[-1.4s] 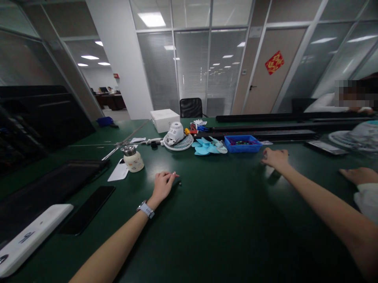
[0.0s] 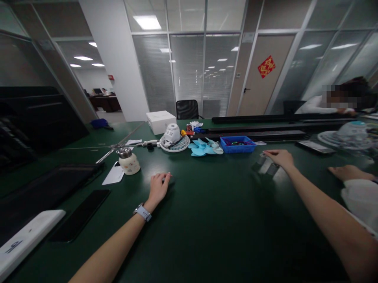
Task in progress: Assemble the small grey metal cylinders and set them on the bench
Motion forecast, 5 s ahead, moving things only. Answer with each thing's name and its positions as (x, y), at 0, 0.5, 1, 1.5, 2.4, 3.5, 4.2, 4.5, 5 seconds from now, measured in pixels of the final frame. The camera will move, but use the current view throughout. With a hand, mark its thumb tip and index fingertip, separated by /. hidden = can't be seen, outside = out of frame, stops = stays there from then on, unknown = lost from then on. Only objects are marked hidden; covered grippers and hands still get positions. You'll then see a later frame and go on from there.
small grey metal cylinder: (272, 169) (272, 169) (273, 167) (206, 174) (197, 174) (200, 177) (268, 167) stops
tiny dark metal insert: hidden hidden hidden hidden hidden (182, 180) (182, 180) (182, 180) (196, 179)
left hand: (170, 175)/(172, 177) (170, 175)/(172, 178) (171, 176)/(172, 178) (188, 178)/(187, 171) (180, 175)/(181, 173) (178, 174)/(180, 173) (173, 173)/(173, 183) (169, 175)/(172, 183) (170, 175)/(170, 185)
right hand: (265, 153)/(267, 153) (262, 153)/(265, 154) (266, 168)/(271, 161) (201, 180)/(202, 165) (192, 183)/(192, 174) (192, 183)/(193, 174) (261, 167)/(267, 164) (212, 177)/(211, 168) (197, 178)/(197, 177)

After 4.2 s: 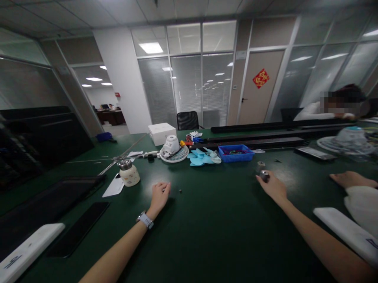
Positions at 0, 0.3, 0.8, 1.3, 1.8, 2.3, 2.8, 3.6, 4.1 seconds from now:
small grey metal cylinder: (261, 167) (261, 167) (261, 167) (261, 167) (261, 167) (261, 167) (260, 167) (192, 186) (195, 189)
tiny dark metal insert: (180, 191) (180, 191) (193, 189) hidden hidden hidden hidden hidden hidden
left hand: (171, 183)/(171, 193) (167, 186)/(170, 194) (168, 186)/(168, 195) (170, 185)/(171, 195) (171, 186)/(171, 195) (172, 187)/(172, 196) (172, 187)/(172, 196) (173, 186)/(173, 193) (193, 183)/(194, 182)
right hand: (259, 175)/(265, 172) (209, 187)/(208, 177) (195, 188)/(194, 187) (266, 171)/(267, 171) (266, 171)/(266, 170) (261, 173)/(264, 170) (258, 165)/(267, 158) (190, 193)/(189, 180) (192, 195)/(191, 186)

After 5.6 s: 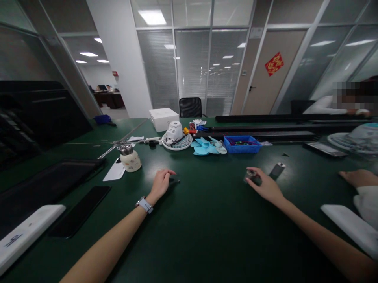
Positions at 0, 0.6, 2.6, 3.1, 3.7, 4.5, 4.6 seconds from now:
small grey metal cylinder: (252, 175) (290, 179) stops
small grey metal cylinder: (277, 170) (277, 170) (277, 170) (265, 162) (190, 182) (187, 181) (194, 179)
left hand: (168, 173)/(175, 175) (169, 173)/(175, 176) (166, 174)/(171, 175) (167, 175)/(172, 175) (186, 177)/(186, 174) (171, 176)/(172, 173) (166, 172)/(168, 179)
right hand: (248, 179)/(248, 169) (233, 178)/(233, 168) (284, 166)/(292, 164) (252, 159)/(258, 159) (185, 185)/(182, 174) (185, 185)/(182, 173) (192, 182)/(190, 172)

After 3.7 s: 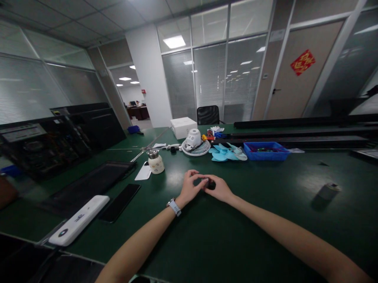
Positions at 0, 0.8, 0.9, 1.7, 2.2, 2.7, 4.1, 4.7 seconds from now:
small grey metal cylinder: (329, 191) (329, 191) (329, 191) (329, 191) (329, 191) (329, 191) (329, 188) (230, 179)
small grey metal cylinder: (210, 184) (207, 182) (213, 181) (308, 176) stops
left hand: (205, 181)/(205, 178) (191, 179)/(191, 177) (186, 176)/(188, 182) (184, 176)/(185, 184) (184, 175)/(186, 183) (187, 176)/(188, 184) (188, 177)/(188, 185) (193, 178)/(193, 182)
right hand: (204, 188)/(201, 177) (204, 188)/(202, 177) (211, 186)/(209, 177) (236, 176)/(236, 169) (191, 185)/(192, 182) (294, 159)/(297, 159) (316, 182)/(334, 175) (225, 187)/(225, 171)

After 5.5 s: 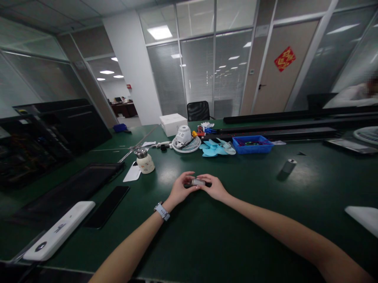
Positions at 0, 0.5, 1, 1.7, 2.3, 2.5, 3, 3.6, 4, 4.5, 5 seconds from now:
small grey metal cylinder: (198, 182) (199, 181) (199, 182) (198, 182) (243, 175) (291, 176) (304, 179) stops
left hand: (198, 187)/(194, 174) (201, 184)/(194, 171) (200, 178)/(196, 171) (193, 183)/(190, 175) (180, 174)/(182, 172) (181, 174)/(183, 173) (178, 174)/(180, 172) (177, 177)/(180, 174) (177, 179)/(179, 176) (177, 181)/(181, 178) (181, 181)/(184, 179)
right hand: (198, 187)/(197, 179) (198, 188)/(197, 180) (198, 189)/(198, 181) (197, 190)/(198, 180) (239, 182)/(239, 173) (282, 178)/(287, 173) (218, 190)/(216, 181) (224, 183)/(222, 180) (313, 169)/(312, 167) (307, 173)/(308, 171) (309, 172)/(310, 172)

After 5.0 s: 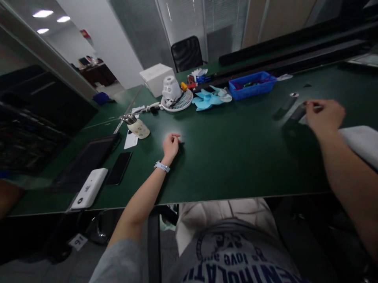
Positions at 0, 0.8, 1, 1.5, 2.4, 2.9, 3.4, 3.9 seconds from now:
small grey metal cylinder: (291, 101) (291, 101) (291, 101) (260, 113) (205, 134) (203, 132) (203, 134) (281, 122)
left hand: (176, 139)/(179, 136) (176, 142)/(177, 141) (175, 140)/(177, 139) (176, 139)/(179, 138) (202, 131)/(202, 128) (186, 138)/(185, 136) (180, 134)/(181, 134) (178, 134)/(181, 135)
right hand: (308, 103)/(310, 103) (293, 108)/(320, 93) (286, 104)/(307, 93) unknown

